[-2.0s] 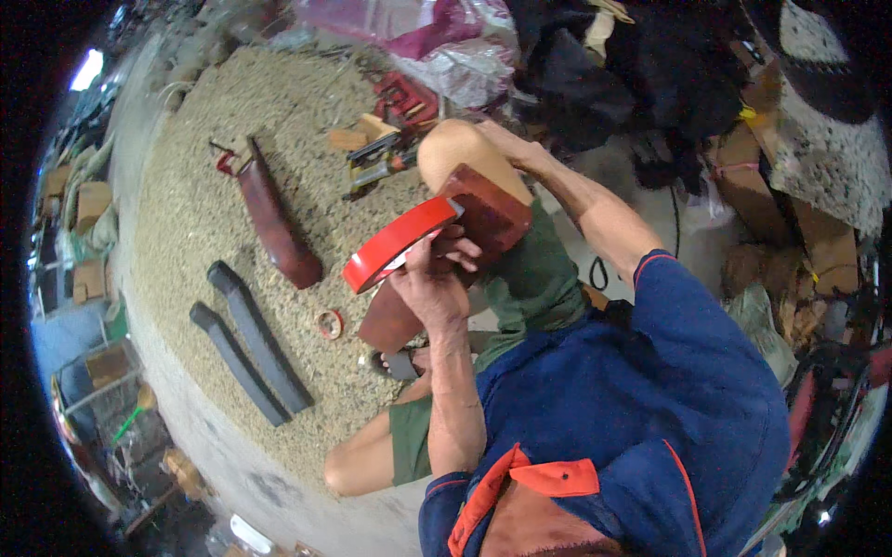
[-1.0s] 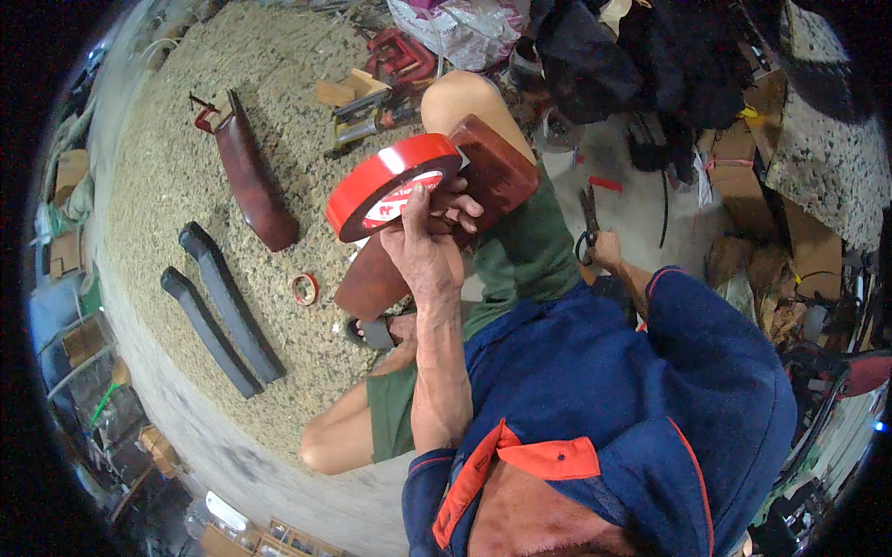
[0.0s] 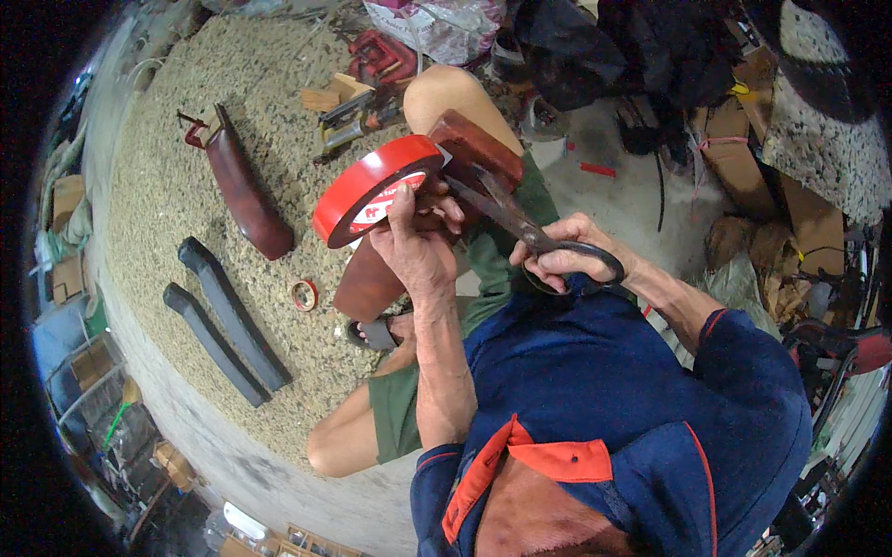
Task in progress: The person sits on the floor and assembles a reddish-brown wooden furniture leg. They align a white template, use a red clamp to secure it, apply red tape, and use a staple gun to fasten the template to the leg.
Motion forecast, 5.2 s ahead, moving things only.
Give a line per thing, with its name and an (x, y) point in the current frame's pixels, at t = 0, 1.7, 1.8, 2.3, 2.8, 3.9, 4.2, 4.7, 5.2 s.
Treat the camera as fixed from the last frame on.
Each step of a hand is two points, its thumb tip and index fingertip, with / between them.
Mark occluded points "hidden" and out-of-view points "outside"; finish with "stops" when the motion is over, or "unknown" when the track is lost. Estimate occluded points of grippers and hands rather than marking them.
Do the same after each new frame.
large red tape roll: (378, 191) (368, 255) (385, 251) (469, 231) (548, 217) (566, 206) (564, 159) (529, 142) (525, 146)
large black-handled scissors: (527, 231) (359, 174) (319, 186) (527, 196) (617, 160) (627, 154) (584, 121) (483, 152) (485, 153)
left hand: (399, 187)/(410, 173) (375, 252)/(390, 238) (385, 249)/(395, 236) (468, 251)/(441, 232) (451, 256)/(464, 234) (459, 263)/(459, 269) (436, 242)/(438, 246) (426, 230)/(419, 224) (440, 226)/(431, 220)
right hand: (539, 263)/(519, 266) (452, 152)/(474, 97) (435, 136)/(456, 97) (519, 273)/(476, 169) (603, 200)/(580, 155) (616, 219)/(593, 169) (581, 154)/(565, 115) (530, 154)/(486, 110) (531, 165)/(485, 121)

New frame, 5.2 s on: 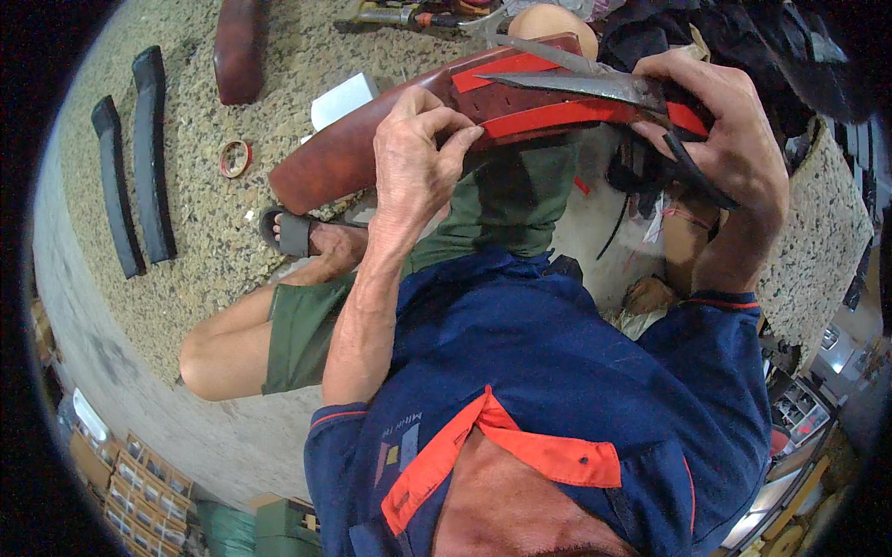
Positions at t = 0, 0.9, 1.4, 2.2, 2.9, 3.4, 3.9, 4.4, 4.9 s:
large red tape roll: (655, 114) (655, 111) (650, 111) (652, 110) (622, 97) (539, 81) (522, 85) (515, 96) (432, 100)
large black-handled scissors: (643, 95) (640, 93) (635, 93) (634, 92) (600, 82) (631, 217) (580, 199) (574, 180) (559, 187)
left hand: (472, 136)/(466, 125) (476, 132)/(469, 128) (469, 131)/(462, 122) (557, 216)/(518, 132) (592, 120)/(582, 82) (546, 109)/(547, 99) (533, 115)/(533, 100) (525, 118)/(530, 102) (453, 118)/(468, 97)
right hand: (644, 130)/(639, 75) (641, 122)/(636, 74) (639, 124)/(634, 75) (632, 124)/(634, 73) (629, 100)/(621, 45) (628, 238)/(605, 237) (579, 224)/(561, 230) (576, 198)/(551, 208) (583, 222)/(525, 204)

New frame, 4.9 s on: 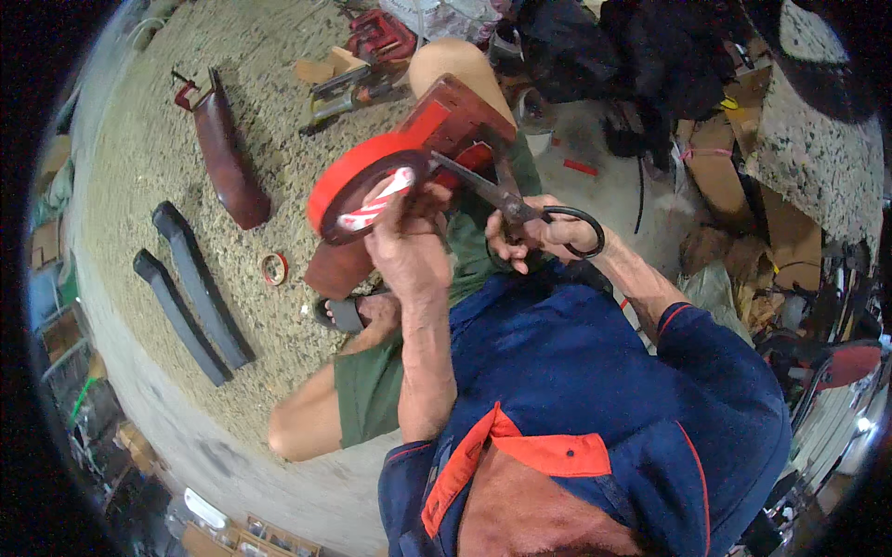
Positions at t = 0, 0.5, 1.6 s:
large red tape roll: (369, 189) (315, 223) (349, 144)
large black-handled scissors: (513, 206) (563, 94) (602, 88)
left hand: (390, 196)/(399, 169) (332, 231)/(342, 212) (343, 159)/(347, 170)
right hand: (544, 231)/(493, 233) (512, 140)/(535, 100) (576, 105)/(579, 95)

